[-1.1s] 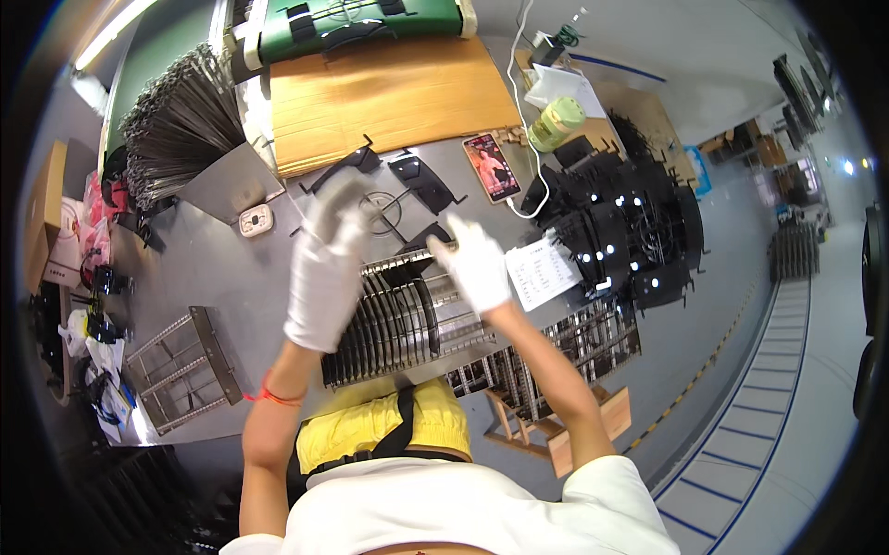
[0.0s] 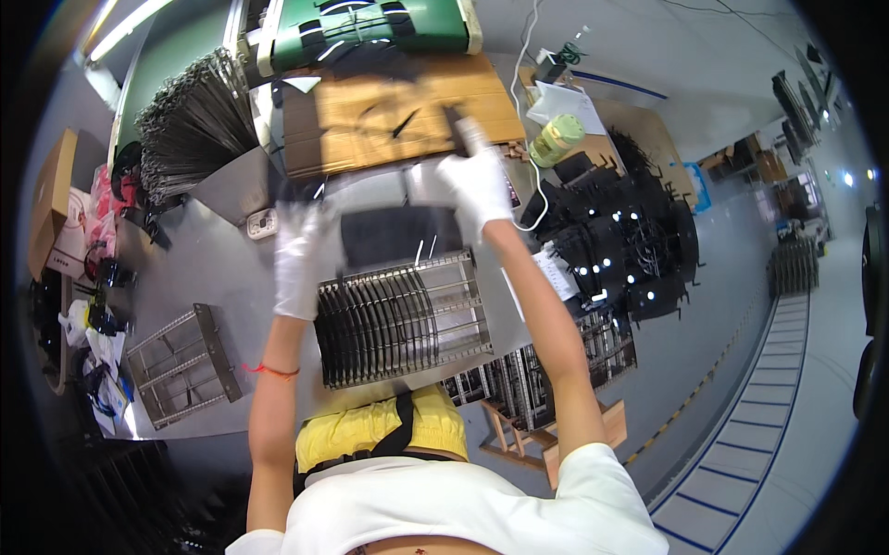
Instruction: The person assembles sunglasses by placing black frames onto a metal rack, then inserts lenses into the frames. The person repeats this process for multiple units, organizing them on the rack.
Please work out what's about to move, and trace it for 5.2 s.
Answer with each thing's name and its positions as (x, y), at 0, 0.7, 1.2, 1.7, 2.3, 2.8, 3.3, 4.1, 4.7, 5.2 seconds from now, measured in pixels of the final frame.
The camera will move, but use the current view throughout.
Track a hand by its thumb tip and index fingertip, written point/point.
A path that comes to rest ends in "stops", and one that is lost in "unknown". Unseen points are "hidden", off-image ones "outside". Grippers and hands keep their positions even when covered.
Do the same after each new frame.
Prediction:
black cross-and-ring lens frame: (390, 133) (294, 276) (370, 278) (277, 311) (255, 325) (182, 273) (146, 236) hidden hidden hidden
dark curved lens: (457, 132) (436, 292) (421, 314) (421, 314) (421, 314) (421, 314) (421, 314) (421, 314) hidden hidden
dark curved lens: (372, 62) (342, 218) (424, 234) (444, 294) (432, 311) (432, 311) (432, 311) (432, 311) hidden hidden
dark curved lens: (301, 136) (209, 233) (298, 214) (274, 234) (474, 286) (441, 309) (441, 309) (441, 309) hidden hidden
dark curved lens: (400, 233) (245, 372) (280, 327) (173, 361) (177, 354) (303, 364) (461, 285) (455, 311) hidden hidden
black cross-and-ring lens frame: (354, 19) (354, 19) (354, 19) (354, 19) (354, 19) (354, 19) (354, 19) (354, 19) (352, 56) (359, 150)
dark curved lens: (399, 19) (399, 19) (399, 19) (399, 19) (399, 19) (399, 19) (399, 19) (390, 35) (386, 41) (404, 140)
dark curved lens: hidden hidden hidden hidden hidden hidden (361, 19) (350, 29) (345, 34) (320, 140)
dark curved lens: (313, 36) (313, 36) (313, 36) (313, 36) (313, 36) (313, 36) (313, 36) (313, 36) (312, 73) (284, 180)
dark curved lens: (373, 73) (373, 73) (373, 73) (373, 73) (373, 73) (373, 73) (373, 73) (373, 73) (363, 97) (381, 205)
left hand: (319, 217)/(304, 187) (258, 267)/(330, 257) (338, 242)/(394, 247) (241, 278)/(319, 273) (246, 305)/(307, 283) (189, 273)/(209, 236) (156, 216)/(160, 192) (307, 220)/(307, 202) (269, 255)/(264, 252) (352, 209)/(335, 180)
right hand: (447, 159)/(460, 127) (445, 332)/(445, 323) (435, 270)/(432, 222) (445, 330)/(444, 303) (468, 299)/(474, 267) (427, 311)/(446, 271) (465, 312)/(469, 280) (461, 335)/(470, 303) (389, 68)/(416, 33) (420, 202)/(417, 170)

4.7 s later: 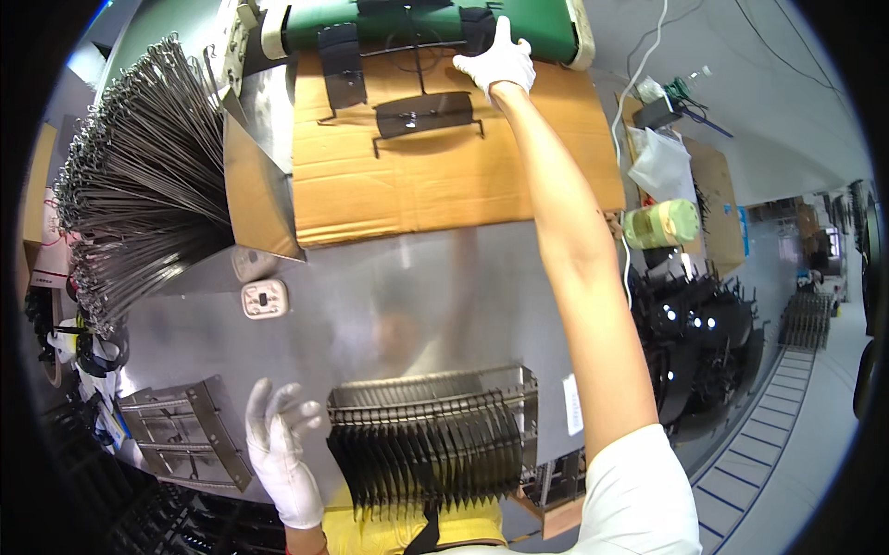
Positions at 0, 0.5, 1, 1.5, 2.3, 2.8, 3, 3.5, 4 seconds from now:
black cross-and-ring lens frame: (415, 49) (416, 400) (369, 494) (363, 526) outside outside outside outside (275, 538)
dark curved lens: (476, 31) (521, 348) (542, 449) (522, 484) stops
dark curved lens: (403, 4) (350, 296) (445, 417) (440, 457) (531, 424) (518, 423) (513, 422) (501, 421) (501, 421)
dark curved lens: (342, 65) (276, 453) (183, 470) (225, 492) (377, 505) outside outside (568, 500) (566, 507)
dark curved lens: (424, 114) outside outside outside outside outside outside outside outside
left hand: (277, 414)/(267, 378) (403, 373)/(374, 312) (312, 532)/(345, 431) (308, 518)/(364, 468) (320, 532)/(423, 535) (454, 553)/(518, 540) outside outside (265, 536)/(325, 524)
right hand: (463, 65)/(509, 21) (498, 332)/(502, 280) (516, 443)/(520, 409) (508, 453)/(526, 422) (529, 444)/(533, 410) (526, 507)/(573, 457) (532, 497)/(549, 470) (524, 445)/(534, 414) (534, 438)/(535, 404)

